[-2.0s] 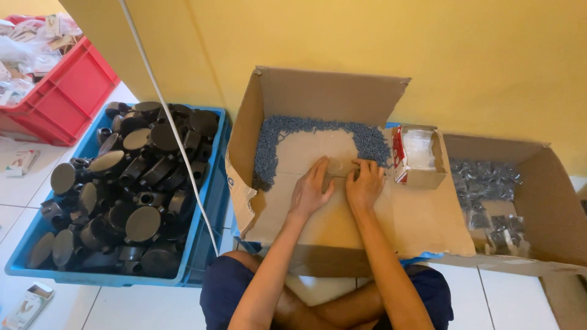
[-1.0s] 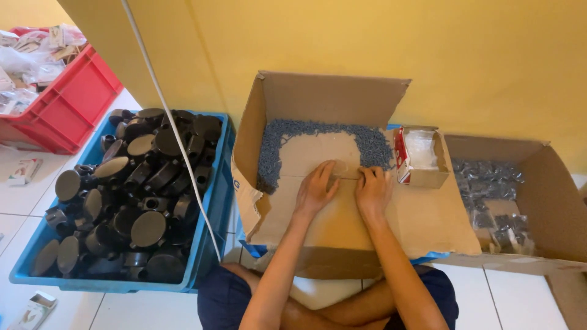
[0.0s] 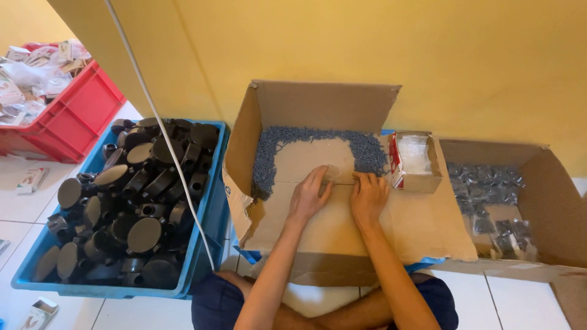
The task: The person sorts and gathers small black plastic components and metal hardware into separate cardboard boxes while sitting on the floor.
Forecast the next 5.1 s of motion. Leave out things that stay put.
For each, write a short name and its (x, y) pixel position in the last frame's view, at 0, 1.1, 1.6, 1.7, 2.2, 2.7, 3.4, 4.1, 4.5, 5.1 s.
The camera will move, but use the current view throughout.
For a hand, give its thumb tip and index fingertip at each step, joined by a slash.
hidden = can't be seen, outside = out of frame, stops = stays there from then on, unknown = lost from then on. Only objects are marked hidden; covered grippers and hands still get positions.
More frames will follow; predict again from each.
right hand: (359, 183)/(354, 178) (342, 172)/(339, 170) (342, 173)/(340, 167) (346, 173)/(344, 168) (356, 181)/(358, 176) (358, 180)/(358, 179) (359, 175)/(359, 174) (350, 172)/(347, 174) (345, 174)/(345, 171) (341, 172)/(339, 168)

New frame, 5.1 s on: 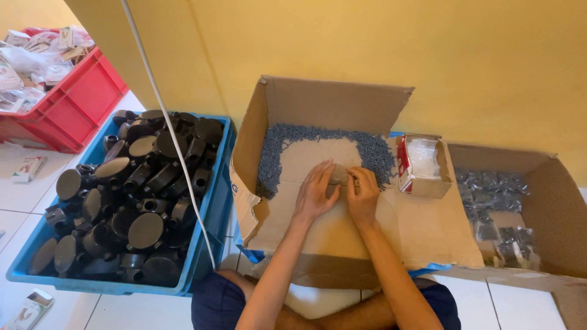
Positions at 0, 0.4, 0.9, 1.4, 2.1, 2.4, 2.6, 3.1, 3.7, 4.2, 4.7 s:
right hand: (351, 174)/(349, 170) (346, 172)/(341, 168) (347, 170)/(344, 165) (361, 178)/(360, 173) (358, 180)/(359, 173) (351, 179)/(355, 177) (349, 183)/(356, 184) (351, 174)/(349, 170) (342, 167)/(340, 166) (339, 168)/(337, 165) (357, 177)/(364, 170)

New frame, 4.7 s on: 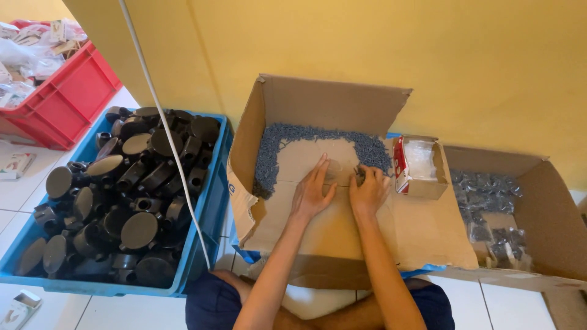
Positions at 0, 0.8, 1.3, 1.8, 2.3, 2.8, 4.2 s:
right hand: (355, 178)/(362, 171) (359, 173)/(360, 173) (360, 167)/(360, 166) (339, 170)/(341, 167) (338, 167)/(335, 162) (359, 175)/(358, 170) (374, 179)/(379, 168)

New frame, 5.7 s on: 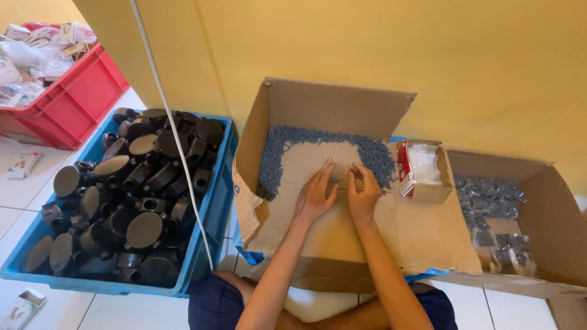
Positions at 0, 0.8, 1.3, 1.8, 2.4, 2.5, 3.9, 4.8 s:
right hand: (353, 172)/(354, 164) (342, 176)/(340, 177) (339, 177)/(338, 179) (345, 176)/(342, 171) (370, 182)/(374, 175) (371, 182)/(375, 174) (378, 175)/(377, 169) (355, 173)/(355, 172)

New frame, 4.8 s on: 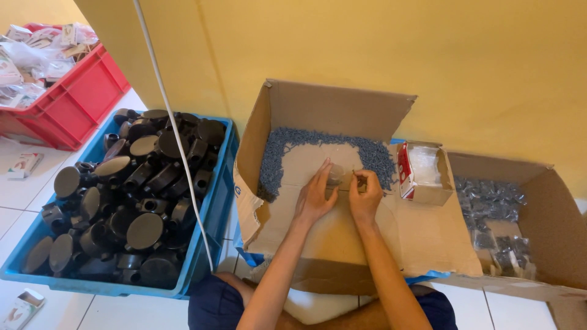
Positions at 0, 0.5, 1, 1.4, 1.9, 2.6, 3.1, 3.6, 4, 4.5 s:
right hand: (356, 175)/(356, 174) (349, 176)/(344, 173) (345, 176)/(339, 177) (359, 178)/(355, 171) (345, 179)/(343, 170) (343, 182)/(339, 178) (361, 187)/(358, 181) (340, 179)/(338, 172) (344, 185)/(342, 172) (383, 200)/(381, 192)

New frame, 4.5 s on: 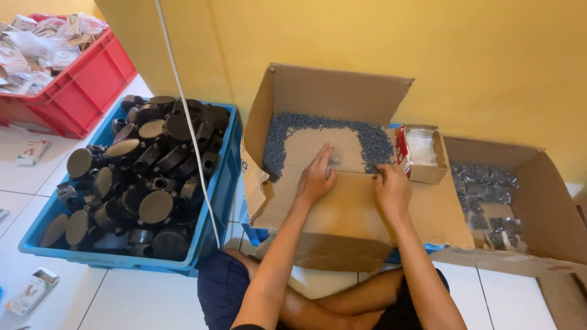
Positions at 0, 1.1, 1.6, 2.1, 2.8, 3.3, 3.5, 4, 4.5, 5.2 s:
small clear plastic bag: (335, 157) (326, 153) (329, 153) (332, 153) (329, 151) (327, 145) stops
left hand: (332, 171)/(333, 148) (322, 157)/(326, 139) (323, 159)/(328, 142) (323, 158)/(329, 143) (322, 155)/(325, 142) (321, 154)/(323, 140) (321, 154)/(323, 141) (322, 154)/(323, 140) (322, 154)/(323, 140) (327, 155)/(325, 139)
right hand: (380, 177)/(378, 169) (362, 165)/(359, 163) (339, 147)/(338, 145) (344, 146)/(341, 141) (342, 150)/(338, 142) (345, 134)/(345, 127) (345, 134)/(344, 128) (341, 135)/(340, 128) (340, 135)/(339, 131) (340, 137)/(338, 133)

